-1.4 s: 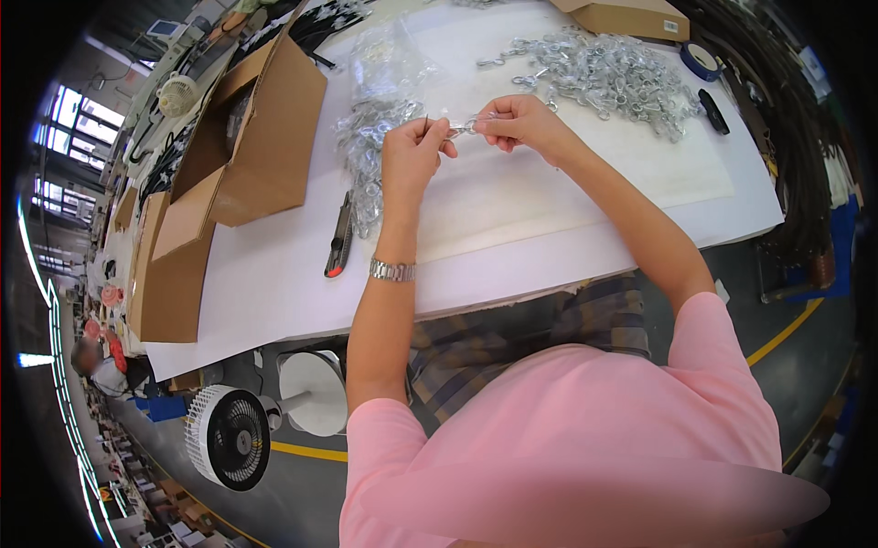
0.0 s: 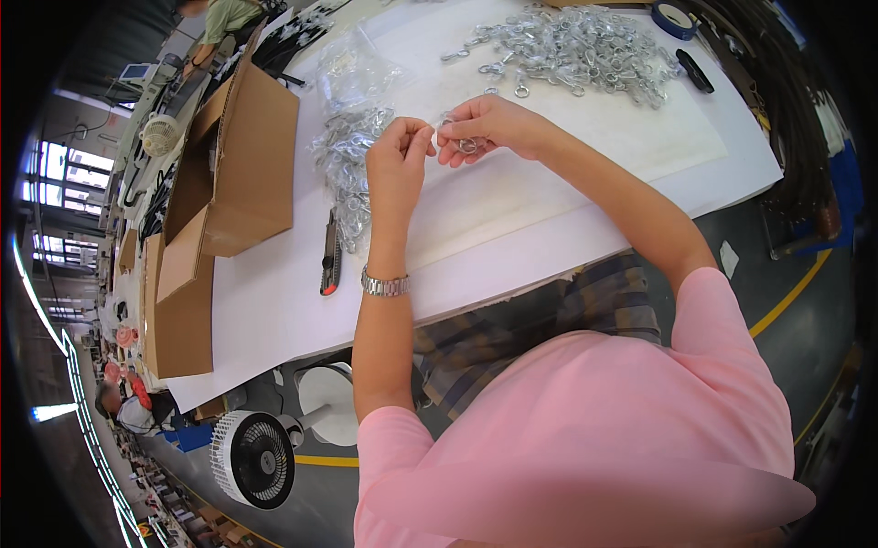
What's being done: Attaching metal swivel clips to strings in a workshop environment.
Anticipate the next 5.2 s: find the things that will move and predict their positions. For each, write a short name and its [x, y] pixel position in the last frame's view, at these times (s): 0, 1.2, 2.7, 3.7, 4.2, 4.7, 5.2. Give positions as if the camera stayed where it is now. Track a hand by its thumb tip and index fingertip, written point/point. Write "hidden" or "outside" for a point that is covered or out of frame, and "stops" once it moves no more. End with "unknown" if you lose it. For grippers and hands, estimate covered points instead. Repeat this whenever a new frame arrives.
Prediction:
thin pointed tool with yellow end and cord: hidden [427, 201] [396, 201] [375, 192] [380, 199] [386, 205] [399, 204]
metal swivel clip with clear plastic sleeve: [462, 141] [437, 124] [432, 135] hidden hidden hidden hidden
left hand: [432, 125]/[431, 136] [443, 134]/[450, 145] [420, 135]/[441, 123] [352, 126]/[367, 122] [415, 138]/[414, 129] [391, 133]/[402, 147] [418, 137]/[424, 151]
right hand: [442, 138]/[445, 151] [442, 110]/[425, 129] [447, 131]/[452, 143] [407, 139]/[407, 125] [438, 141]/[439, 136] [434, 127]/[439, 138] [435, 127]/[442, 138]

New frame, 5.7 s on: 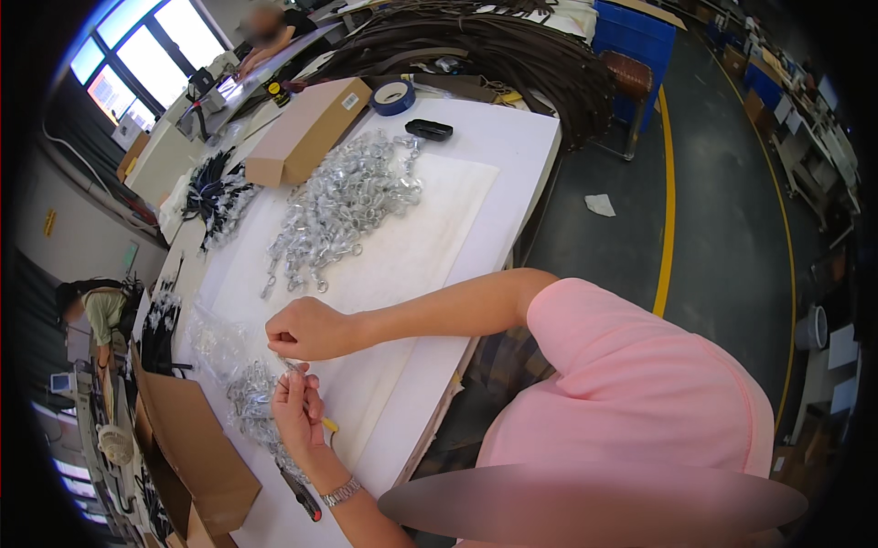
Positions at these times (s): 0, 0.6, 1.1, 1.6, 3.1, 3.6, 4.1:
thin pointed tool with yellow end and cord: [325, 422] [321, 420] [331, 410] [326, 416] [323, 415] [316, 417] [280, 392]
left hand: [293, 370]/[303, 369] [292, 368]/[301, 373] [301, 356]/[311, 355] [303, 363]/[308, 363] [285, 365]/[282, 353] [270, 371]/[280, 356] [288, 368]/[291, 368]
right hand: [276, 348]/[285, 343] [278, 357]/[290, 370] [283, 334]/[282, 347] [286, 344]/[287, 357] [287, 335]/[285, 347] [278, 346]/[282, 362] [300, 372]/[312, 377]

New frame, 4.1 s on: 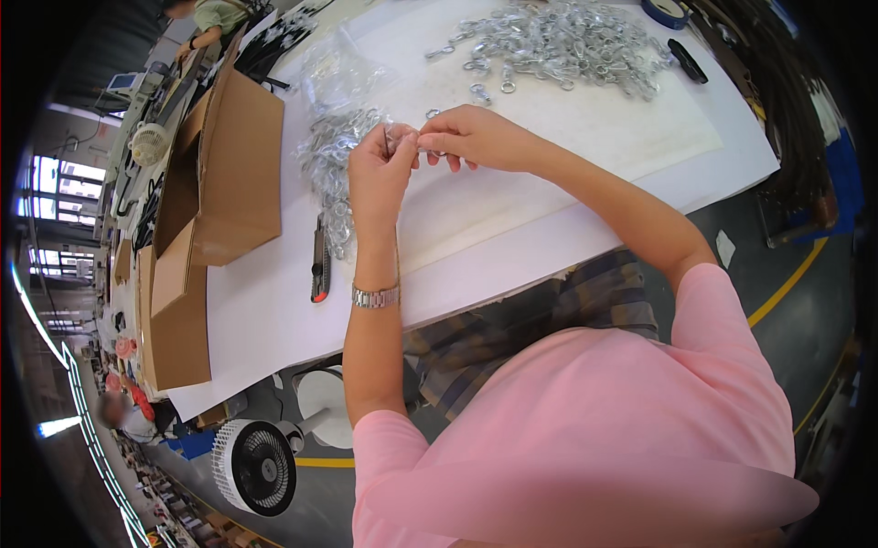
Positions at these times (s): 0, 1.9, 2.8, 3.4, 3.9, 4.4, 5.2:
thin pointed tool with yellow end and cord: [388, 148] hidden [387, 138] [407, 141] [415, 169] [424, 199] [409, 197]
metal swivel clip with clear plastic sleeve: hidden [379, 144] [430, 139] [455, 153] [448, 149] [433, 122] [419, 131]
left hand: [419, 131]/[420, 134] [325, 130]/[341, 124] [410, 127]/[410, 141] [423, 133]/[413, 151] [413, 125]/[416, 133] [440, 129]/[449, 129] [418, 125]/[423, 128]
right hand: [428, 142]/[434, 157] [391, 141]/[391, 135] [438, 158]/[448, 159] [434, 145]/[439, 154] [436, 130]/[435, 147] [438, 101]/[426, 119] [456, 84]/[442, 96]

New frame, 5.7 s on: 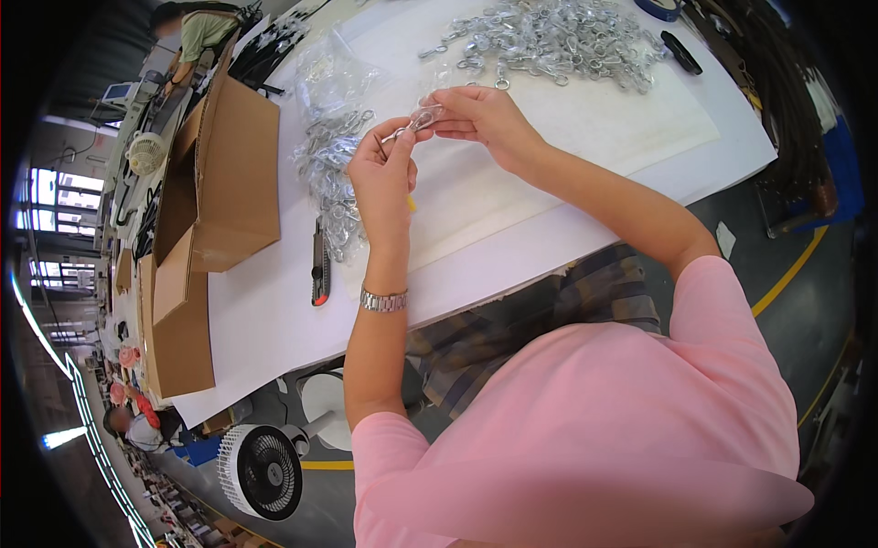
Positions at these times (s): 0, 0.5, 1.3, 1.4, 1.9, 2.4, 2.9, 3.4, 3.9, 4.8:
thin pointed tool with yellow end and cord: [409, 200] [417, 202] [397, 199] [395, 199] [383, 189] [412, 193] [410, 198] [365, 188] [374, 191] [394, 199]
metal swivel clip with clear plastic sleeve: [416, 123] [423, 123] [425, 146] [413, 146] [400, 143] [414, 137] [418, 129] hidden hidden hidden
metal swivel clip with clear plastic sleeve: hidden hidden hidden hidden hidden hidden hidden [384, 166] [427, 122] [434, 145]
left hand: [411, 128]/[412, 119] [420, 128]/[419, 118] [413, 130]/[416, 136] [412, 130]/[414, 137] [387, 138]/[401, 127] [417, 140]/[440, 131] [419, 136]/[436, 133] [326, 139]/[336, 130] [367, 118]/[381, 119] [411, 129]/[414, 139]
right hand: [442, 92]/[429, 101] [436, 105]/[424, 118] [425, 142]/[427, 159] [427, 147]/[433, 161] [431, 141]/[439, 152] [432, 134]/[429, 128] [443, 134]/[439, 129] [406, 139]/[394, 121] [426, 111]/[427, 122] [432, 156]/[446, 157]

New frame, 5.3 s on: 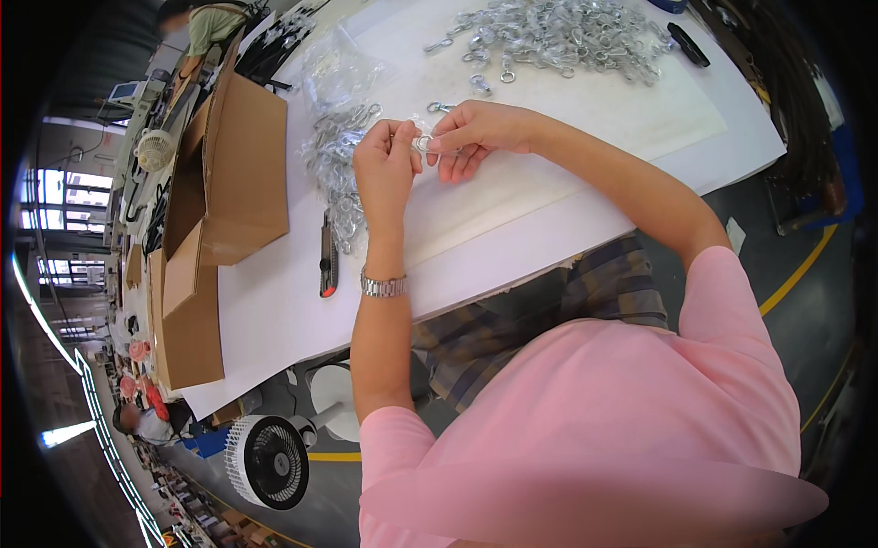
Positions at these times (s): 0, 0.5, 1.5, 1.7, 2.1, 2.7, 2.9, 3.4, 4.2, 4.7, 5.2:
metal swivel clip with clear plastic sleeve: [425, 144] [422, 124] [430, 145] [427, 141] [429, 126] [425, 118] [423, 121] [427, 121] [426, 118] [421, 117] [429, 124]
left hand: [416, 123]/[420, 133] [438, 126]/[438, 122] [423, 126]/[431, 128] [419, 124]/[429, 126] [415, 120]/[421, 120] [413, 120]/[414, 116] [413, 121]/[414, 117] [418, 125]/[418, 122] [415, 126]/[414, 122] [415, 124]/[412, 119] [416, 120]/[416, 127]
right hand: [434, 145]/[437, 161] [425, 107]/[412, 118] [446, 87]/[436, 103] [445, 90]/[437, 106] [444, 92]/[434, 108] [450, 94]/[437, 106] [448, 94]/[435, 109] [452, 98]/[435, 109] [455, 99]/[431, 109] [438, 106]/[424, 115] [430, 106]/[422, 122]

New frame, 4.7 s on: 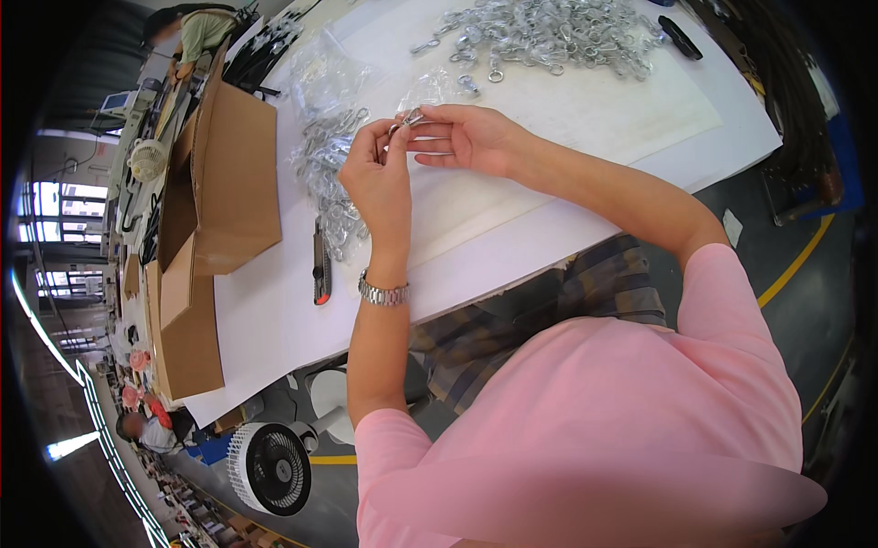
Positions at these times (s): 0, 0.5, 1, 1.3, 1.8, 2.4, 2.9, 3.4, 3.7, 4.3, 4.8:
metal swivel clip with clear plastic sleeve: hidden hidden hidden hidden hidden hidden hidden hidden [376, 118] [421, 135] [412, 137]
left hand: [403, 128]/[399, 123] [403, 124]/[404, 130] [399, 130]/[403, 134] [397, 133]/[400, 131] [401, 129]/[399, 132] [410, 140]/[430, 126] [411, 138]/[425, 133] [319, 142]/[330, 133] [330, 122]/[347, 115] [402, 115]/[400, 127] [380, 119]/[382, 133]
right hand: [426, 108]/[412, 117] [417, 109]/[409, 125] [417, 132]/[416, 146] [416, 141]/[417, 157] [421, 143]/[424, 144] [439, 133]/[431, 131] [445, 121]/[437, 118] [373, 131]/[363, 116] [381, 122]/[378, 115] [416, 121]/[414, 128] [405, 121]/[403, 141]

